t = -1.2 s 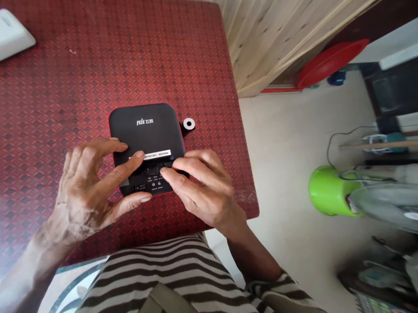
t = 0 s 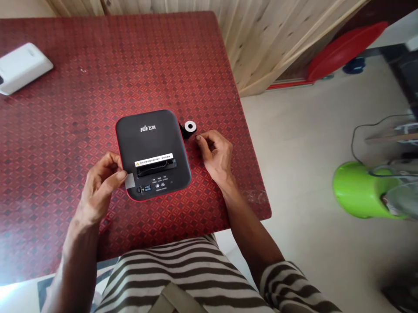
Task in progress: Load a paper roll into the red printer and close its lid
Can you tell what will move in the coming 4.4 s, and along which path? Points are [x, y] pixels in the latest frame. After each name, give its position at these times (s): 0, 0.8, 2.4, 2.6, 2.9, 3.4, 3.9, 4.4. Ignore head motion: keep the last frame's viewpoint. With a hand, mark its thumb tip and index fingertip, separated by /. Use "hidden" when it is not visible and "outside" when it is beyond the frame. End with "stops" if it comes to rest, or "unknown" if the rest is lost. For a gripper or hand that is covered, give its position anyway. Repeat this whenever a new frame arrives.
red and black printer with hinged lid: [153, 154] [154, 154] [147, 141] stops
black paper roll with white core: hidden hidden hidden [140, 149] [141, 150] [207, 154] [195, 154] [192, 154]
left hand: [123, 172]/[124, 168] [130, 178]/[127, 170] [118, 138]/[117, 155] stops

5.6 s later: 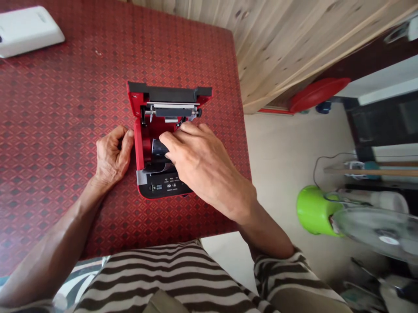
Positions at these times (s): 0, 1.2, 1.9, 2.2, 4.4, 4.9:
red and black printer with hinged lid: [163, 135] [163, 135] [176, 141] [184, 145] [167, 152] [167, 149]
right hand: [168, 146]/[159, 145] [186, 170]/[172, 167] [167, 214]/[179, 174] [166, 213]/[178, 175] [210, 140]/[206, 148] [209, 140]/[206, 148]

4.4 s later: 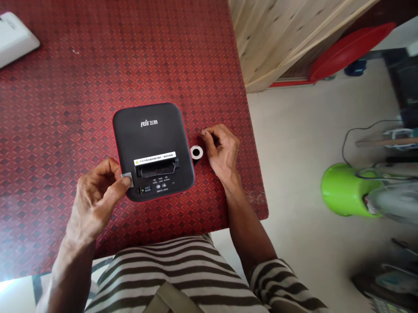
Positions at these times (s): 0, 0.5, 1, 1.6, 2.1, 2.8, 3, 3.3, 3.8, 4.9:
red and black printer with hinged lid: [153, 151] [153, 148] [148, 139] stops
black paper roll with white core: hidden hidden [152, 143] [144, 145] [152, 150] [191, 123] stops
black paper roll with white core: [196, 154] [196, 154] [196, 154] [196, 154] [196, 154] [196, 154] [196, 154] [196, 154] [222, 146] [145, 148]
left hand: [125, 178]/[118, 184] [127, 175]/[117, 184] [106, 162]/[112, 177] [100, 117]/[111, 143] [107, 117]/[111, 144] [109, 117]/[111, 144] [110, 118]/[109, 145] [111, 117]/[110, 144] [110, 118]/[110, 145] [111, 120]/[113, 145]
right hand: [204, 131]/[201, 140] [203, 131]/[201, 140] [203, 138]/[198, 141] [144, 135]/[142, 143] [151, 157]/[144, 147] [182, 129]/[192, 121] [186, 133]/[192, 119] [202, 156]/[202, 145] [215, 160]/[218, 140] [147, 137]/[148, 145]

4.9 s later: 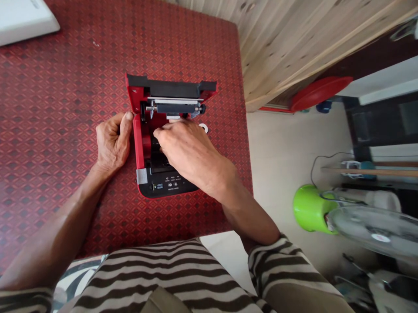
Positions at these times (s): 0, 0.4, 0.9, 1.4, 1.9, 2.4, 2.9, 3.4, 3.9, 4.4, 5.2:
red and black printer with hinged lid: [165, 136] [165, 136] [165, 136] [176, 137] [173, 144] [168, 147] [167, 149] [169, 151] [169, 151] [168, 150] [167, 146]
black paper roll with white core: [159, 146] [165, 144] [172, 145] [171, 145] hidden hidden hidden hidden hidden hidden [164, 145]
left hand: [131, 114]/[126, 139] [132, 113]/[129, 138] [106, 97]/[120, 125] [158, 92]/[152, 64] [157, 174]/[173, 138] [166, 197]/[175, 157] [169, 199]/[178, 161] [106, 169]/[117, 156] [138, 172]/[130, 171] [142, 172]/[131, 171] [143, 171]/[133, 170]
right hand: [163, 136]/[159, 144] [172, 178]/[164, 164] [188, 181]/[177, 168] [192, 185]/[185, 179] [191, 191]/[187, 186] [189, 191]/[184, 184] [186, 198]/[188, 181] [224, 186]/[218, 184] [202, 167]/[206, 181] stops

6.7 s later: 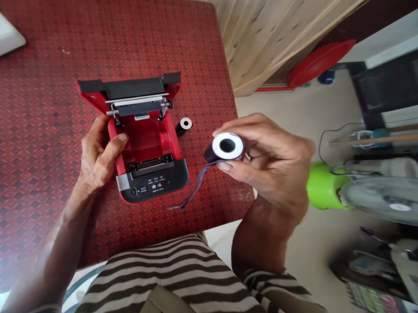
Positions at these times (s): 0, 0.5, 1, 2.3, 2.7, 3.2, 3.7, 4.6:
black paper roll with white core: [184, 125] [184, 125] [184, 125] [157, 147] [150, 148] [140, 147] [140, 149] [149, 150]
black paper roll with white core: [225, 148] [188, 161] stops
right hand: [212, 163]/[220, 139] [185, 169]/[184, 157] [195, 142]/[196, 124] [163, 163]/[156, 141] [160, 155]/[149, 147] [149, 143]/[144, 147] [153, 151]/[144, 150] [167, 182]/[156, 179]

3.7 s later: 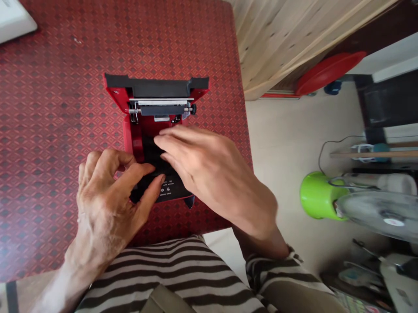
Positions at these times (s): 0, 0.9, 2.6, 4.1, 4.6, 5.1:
red and black printer with hinged lid: [157, 137] [157, 137] [164, 142] [161, 153] stops
black paper roll with white core: [153, 147] [164, 150] [167, 150] hidden hidden hidden
left hand: [155, 177]/[155, 168] [156, 181]/[167, 175] [145, 129]/[140, 67] [95, 171]/[98, 148] [127, 180]/[125, 170] [131, 178]/[127, 171]
right hand: [165, 150]/[155, 149] [179, 183]/[167, 180] [176, 188]/[170, 179] [217, 182]/[211, 176] [213, 157]/[209, 164] [212, 157]/[208, 164]

